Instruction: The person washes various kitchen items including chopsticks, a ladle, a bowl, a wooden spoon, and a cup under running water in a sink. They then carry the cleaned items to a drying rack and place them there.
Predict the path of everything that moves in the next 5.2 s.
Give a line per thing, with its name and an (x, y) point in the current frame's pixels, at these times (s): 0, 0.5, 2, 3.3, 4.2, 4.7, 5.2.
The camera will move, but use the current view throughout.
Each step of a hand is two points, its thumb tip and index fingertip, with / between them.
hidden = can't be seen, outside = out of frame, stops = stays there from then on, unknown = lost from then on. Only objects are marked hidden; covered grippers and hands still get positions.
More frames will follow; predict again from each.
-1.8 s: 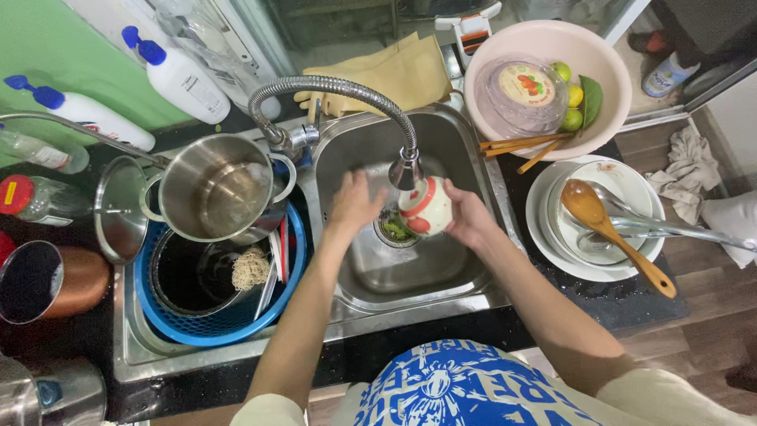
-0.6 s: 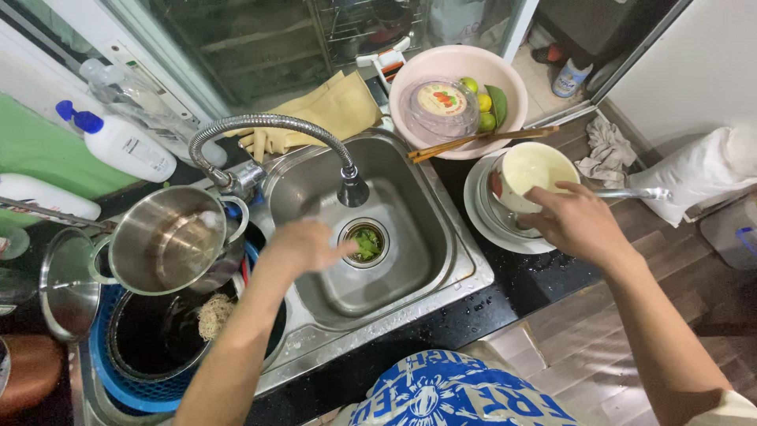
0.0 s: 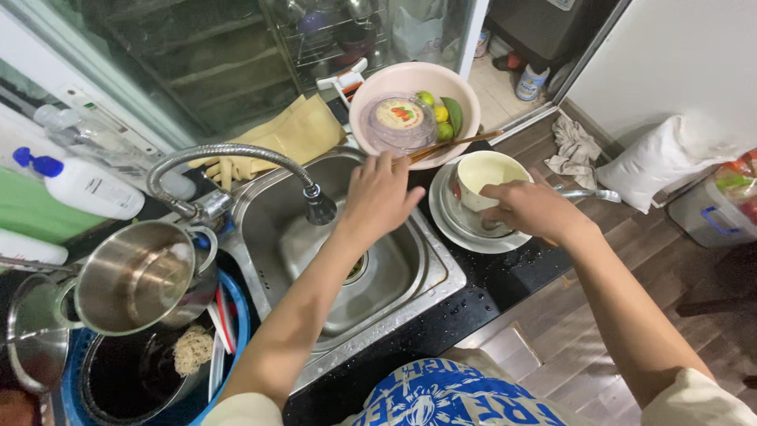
cream bowl with red pattern: (490, 183) (489, 187) (494, 190) (494, 190) (494, 190) (492, 190) (530, 178)
bunch of wooden chopsticks: (447, 146) (443, 146) (466, 158) (624, 112) (573, 196) (553, 204) (591, 210)
wooden spoon: (525, 218) (525, 218) (525, 218) (525, 218) (525, 218) (529, 222) (557, 228)
metal ladle: (588, 194) (588, 194) (588, 194) (588, 194) (588, 194) (586, 196) (633, 213)
large white plate: (477, 213) (477, 213) (477, 213) (477, 213) (477, 213) (485, 218) (512, 211)
wide white bowl: (481, 206) (481, 206) (481, 206) (481, 206) (481, 206) (488, 207) (521, 199)
left hand: (423, 193)/(404, 161) (410, 168)/(401, 154) (442, 205)/(429, 180) (399, 121)/(386, 129) (470, 175)/(443, 172) (470, 179)/(452, 177) (504, 167)/(493, 163)
right hand: (486, 217)/(480, 193) (498, 227)/(492, 210) (525, 159)/(523, 144) (592, 110)/(594, 112) (553, 176)/(549, 194) (536, 181)/(529, 193) (575, 178)/(571, 187)

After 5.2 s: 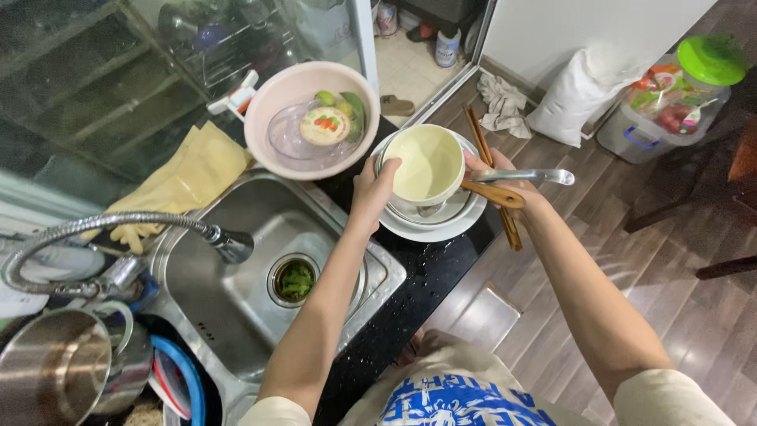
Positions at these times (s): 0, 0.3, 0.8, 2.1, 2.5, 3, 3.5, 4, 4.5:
cream bowl with red pattern: (422, 164) (454, 140) (546, 61) outside outside outside outside outside outside
bunch of wooden chopsticks: (493, 178) (522, 158) (605, 79) outside outside outside outside outside outside
wooden spoon: (488, 192) (520, 173) (608, 91) outside outside outside outside outside outside
metal ladle: (520, 176) (554, 155) (648, 67) outside outside outside outside outside outside
large white plate: (427, 195) (453, 175) (540, 101) outside outside outside outside outside outside
wide white bowl: (426, 185) (454, 162) (543, 87) outside outside outside outside outside outside
left hand: (395, 160)/(390, 155) (427, 134)/(422, 132) (518, 57)/(510, 60) outside outside outside outside outside outside
right hand: (465, 153)/(472, 159) (498, 128)/(499, 140) (587, 50)/(578, 72) outside outside outside outside outside outside

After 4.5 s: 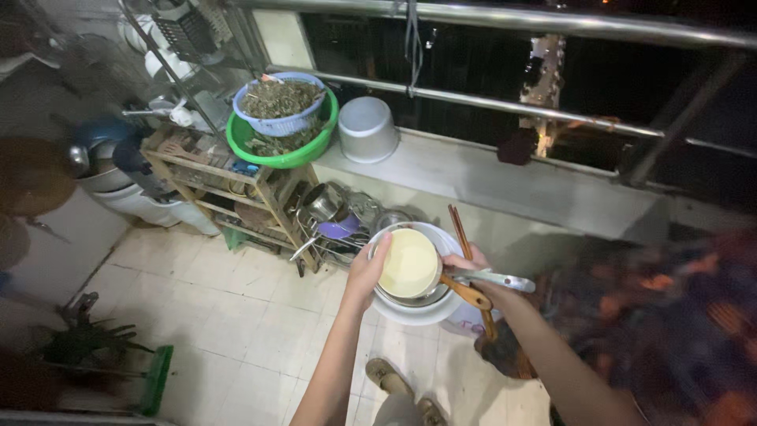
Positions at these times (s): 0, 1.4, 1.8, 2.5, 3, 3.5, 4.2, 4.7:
cream bowl with red pattern: (408, 264) (418, 144) (424, 142) stops
bunch of wooden chopsticks: (471, 266) (456, 153) (462, 150) (508, 119) (366, 89) (242, 50) outside outside
wooden spoon: (466, 292) (448, 158) stops
metal ladle: (488, 277) (462, 147) (467, 144) (457, 131) stops
large white plate: (415, 284) (417, 152) (427, 144) stops
wide white bowl: (413, 273) (418, 148) (426, 142) stops
left hand: (386, 236)/(392, 242) (406, 123)/(401, 137) (410, 118)/(408, 130) (381, 105)/(393, 117) (278, 64)/(316, 74) (225, 79)/(234, 86) outside outside
right hand: (444, 257)/(452, 249) (438, 137)/(441, 141) (446, 133)/(450, 137) (488, 105)/(493, 114) (359, 64)/(355, 69) (222, 37)/(219, 43) outside outside

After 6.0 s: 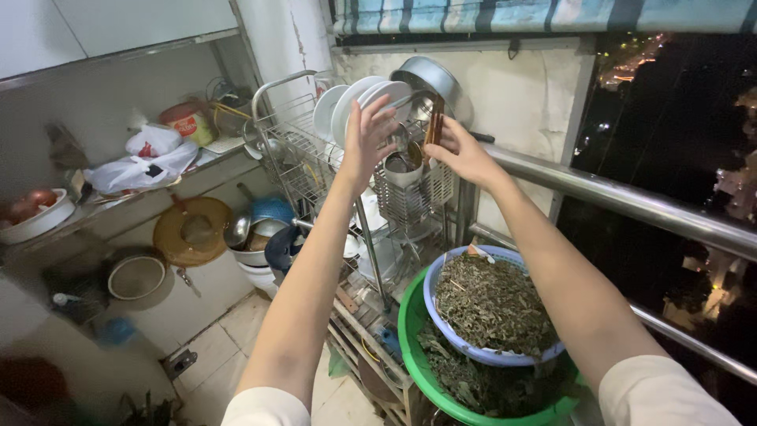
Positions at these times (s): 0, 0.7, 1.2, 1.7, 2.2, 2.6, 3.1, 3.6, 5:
cream bowl with red pattern: outside outside outside outside outside (626, 326) (361, 256) (323, 199) (356, 198)
left hand: (351, 105)/(386, 96) (534, 190)/(549, 151) (733, 383)/(754, 363) outside outside (611, 316)/(599, 315) (349, 260)/(345, 250) (317, 218)/(307, 192) (340, 192)/(335, 182)
right hand: (430, 148)/(437, 117) (582, 214)/(596, 169) outside outside outside (651, 313)/(639, 303) (417, 250)/(389, 223) (321, 215)/(324, 210) (346, 203)/(354, 199)

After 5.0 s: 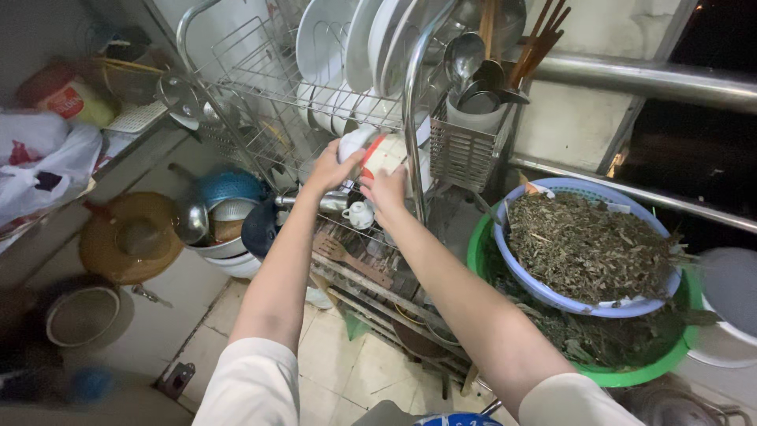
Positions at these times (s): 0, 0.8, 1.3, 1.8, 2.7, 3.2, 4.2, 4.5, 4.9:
wooden spoon: outside outside outside outside outside outside outside (697, 62) (604, 18)
left hand: (362, 153)/(342, 140) (417, 216)/(379, 193) (750, 184)/outside outside outside outside outside outside (523, 20)/(520, 9)
right hand: (380, 167)/(384, 159) (591, 166)/(546, 155) outside outside outside outside outside/(734, 147) outside outside

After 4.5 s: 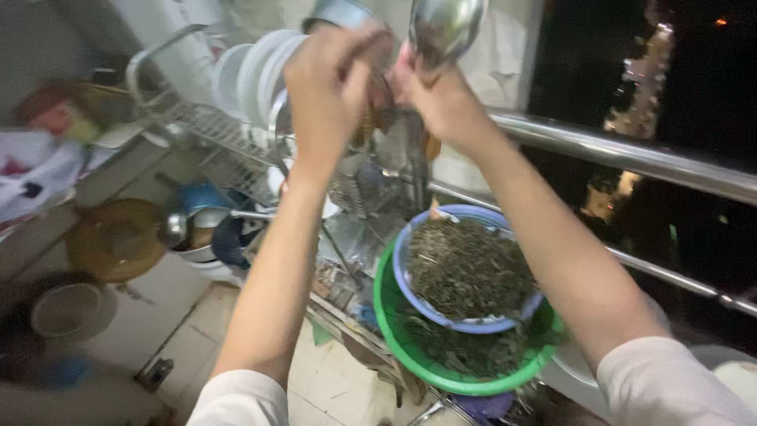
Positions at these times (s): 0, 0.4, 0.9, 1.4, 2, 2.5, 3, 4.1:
wooden spoon: (432, 136) (366, 101) (367, 127) (376, 143) (413, 64) (390, 34) (368, 110) hidden
metal ladle: (442, 41) (376, 8) (358, 41) (362, 50) (315, 62) (316, 54) (305, 52) hidden
left hand: (371, 54)/(371, 38) (324, 96)/(324, 87) (337, 73)/(310, 45) (391, 76)/(333, 9) (332, 85)/(297, 10) (311, 69)/(311, 10) (305, 66)/(269, 16) (698, 223)/(722, 192)
right hand: (397, 67)/(397, 71) (345, 15)/(338, 22) (331, 88)/(325, 79) (341, 111)/(341, 94) (398, 68)/(390, 87) (376, 55)/(377, 51) (390, 120)/(379, 110) outside

